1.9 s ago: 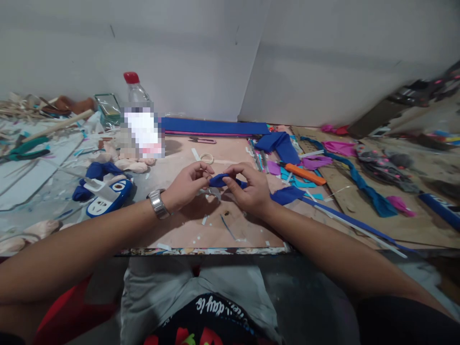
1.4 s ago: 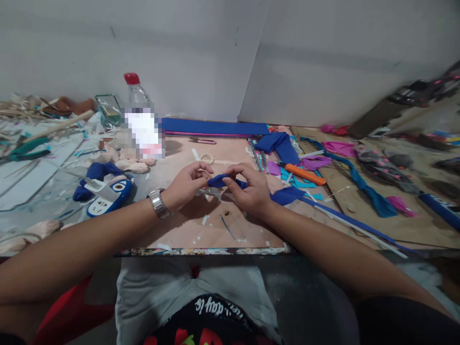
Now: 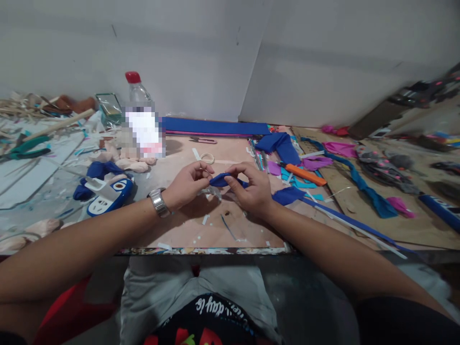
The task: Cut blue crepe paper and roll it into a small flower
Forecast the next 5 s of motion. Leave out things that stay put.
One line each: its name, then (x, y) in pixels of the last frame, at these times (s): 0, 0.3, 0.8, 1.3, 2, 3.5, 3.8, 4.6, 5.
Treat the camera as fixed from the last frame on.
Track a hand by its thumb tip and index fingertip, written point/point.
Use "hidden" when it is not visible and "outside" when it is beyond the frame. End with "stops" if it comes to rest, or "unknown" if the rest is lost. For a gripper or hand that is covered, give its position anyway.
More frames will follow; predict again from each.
blue crepe paper strip: (220, 180) (220, 179) (220, 178) (220, 180) (222, 182) (225, 190) (225, 190) (220, 190) (221, 188)
left hand: (214, 183)/(213, 175) (211, 184)/(213, 176) (215, 186)/(216, 178) (211, 192)/(222, 180) (219, 183)/(218, 178) (221, 181)/(221, 181) (221, 182)/(222, 183) (221, 178)/(218, 184) (223, 184)/(221, 185)
right hand: (226, 177)/(227, 175) (226, 176)/(227, 174) (227, 175)/(228, 173) (226, 177)/(227, 175) (222, 179)/(223, 178) (221, 181)/(220, 178) (221, 181)/(221, 178) (220, 183)/(217, 177) (223, 180)/(222, 181)

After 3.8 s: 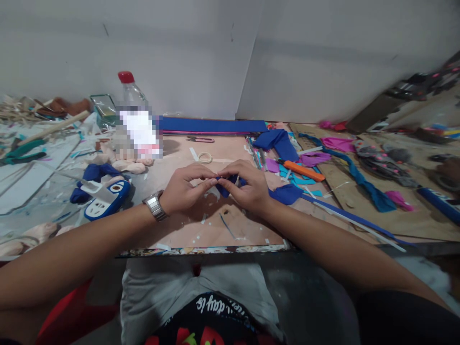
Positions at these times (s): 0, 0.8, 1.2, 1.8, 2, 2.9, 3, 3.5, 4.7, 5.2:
blue crepe paper strip: (223, 189) (218, 189) (219, 187) (218, 181) (218, 182) (218, 182) (218, 182) (217, 189) (216, 189) (218, 183)
left hand: (218, 180)/(219, 182) (218, 177)/(216, 183) (220, 183)/(219, 184) (218, 189)/(214, 187) (217, 189)/(212, 189) (217, 188)/(215, 186) (218, 186)/(218, 181) (218, 180)/(218, 184) (220, 181)/(217, 182) (218, 189)/(215, 190)
right hand: (218, 180)/(218, 177) (218, 182)/(214, 176) (220, 179)/(220, 180) (219, 178)/(222, 179) (220, 178)/(223, 179) (219, 179)/(223, 180) (219, 179)/(222, 180) (215, 184)/(222, 183) (219, 183)/(222, 182) (220, 180)/(226, 182)

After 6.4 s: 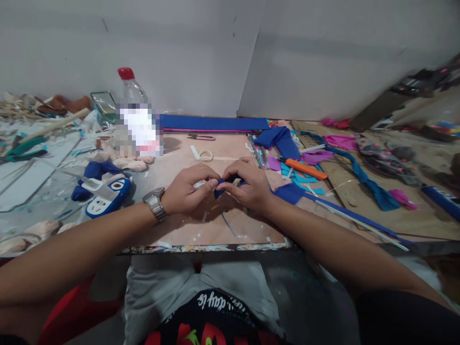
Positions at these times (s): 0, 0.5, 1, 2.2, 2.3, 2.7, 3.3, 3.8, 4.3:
blue crepe paper strip: (218, 189) (223, 195) (223, 188) (220, 179) (220, 179) (219, 180) (220, 182) (218, 181) (219, 178)
left hand: (218, 182)/(221, 186) (222, 190)/(224, 188) (225, 191)/(221, 191) (222, 185)/(218, 179) (221, 183)/(217, 177) (220, 180)/(217, 179) (221, 182)/(221, 180) (217, 176)/(217, 177) (221, 182)/(221, 179)
right hand: (216, 188)/(224, 182) (217, 192)/(221, 185) (217, 196)/(223, 186) (221, 181)/(221, 180) stops

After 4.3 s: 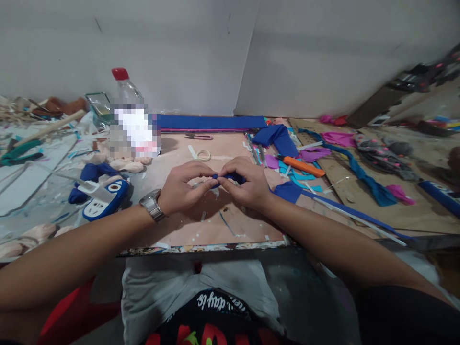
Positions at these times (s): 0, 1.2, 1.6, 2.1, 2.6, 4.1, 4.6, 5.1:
left hand: (218, 181)/(218, 178) (217, 178)/(220, 175) (218, 179)/(225, 175) (216, 177)/(224, 174) (218, 177)/(218, 173) (207, 161)/(209, 168) (208, 165)/(204, 167) (207, 163)/(204, 166)
right hand: (217, 178)/(221, 179) (219, 177)/(222, 177) (218, 177)/(218, 176) (216, 178)/(213, 173) (218, 176)/(213, 174) (222, 171)/(219, 167) stops

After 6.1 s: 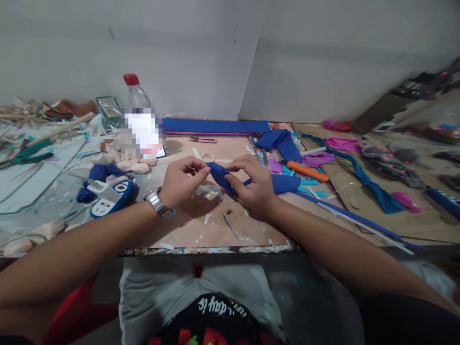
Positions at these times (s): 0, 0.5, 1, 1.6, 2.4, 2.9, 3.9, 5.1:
left hand: (211, 168)/(207, 171) (212, 170)/(209, 174) (208, 169)/(208, 173) (211, 169)/(208, 173) (210, 173)/(206, 178) (213, 175)/(206, 179) (208, 168)/(207, 172) (202, 173)/(204, 175)
right hand: (226, 175)/(225, 170) (226, 175)/(224, 172) (227, 174)/(225, 170) (227, 173)/(227, 170) (226, 175)/(224, 172) (229, 172)/(228, 170) (227, 175)/(225, 171) (221, 181)/(221, 179)

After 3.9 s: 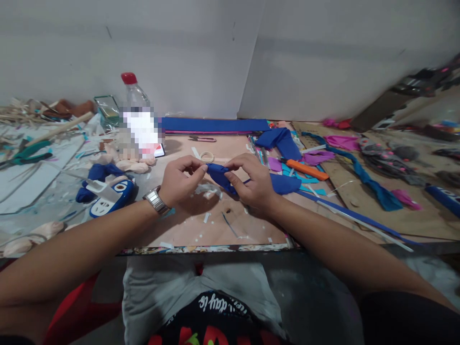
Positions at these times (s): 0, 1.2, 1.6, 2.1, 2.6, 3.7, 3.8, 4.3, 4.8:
blue crepe paper strip: (220, 176) (215, 178) (218, 178) (220, 178) (220, 179) (216, 183) (216, 183) (218, 186) (219, 186)
left hand: (207, 166)/(206, 171) (201, 172)/(203, 174) (205, 167)/(203, 172) (214, 175)/(213, 170) (220, 179)/(216, 175) (215, 174)/(216, 172) (215, 174)/(216, 172) (218, 178)/(220, 177) (221, 181)/(221, 177)
right hand: (226, 173)/(224, 170) (220, 180)/(220, 178) (224, 174)/(223, 171) (223, 174)/(220, 171) (220, 178)/(219, 175) (219, 180)/(222, 179) (220, 179)/(221, 179) (222, 180)/(223, 181) (220, 182)/(223, 182)

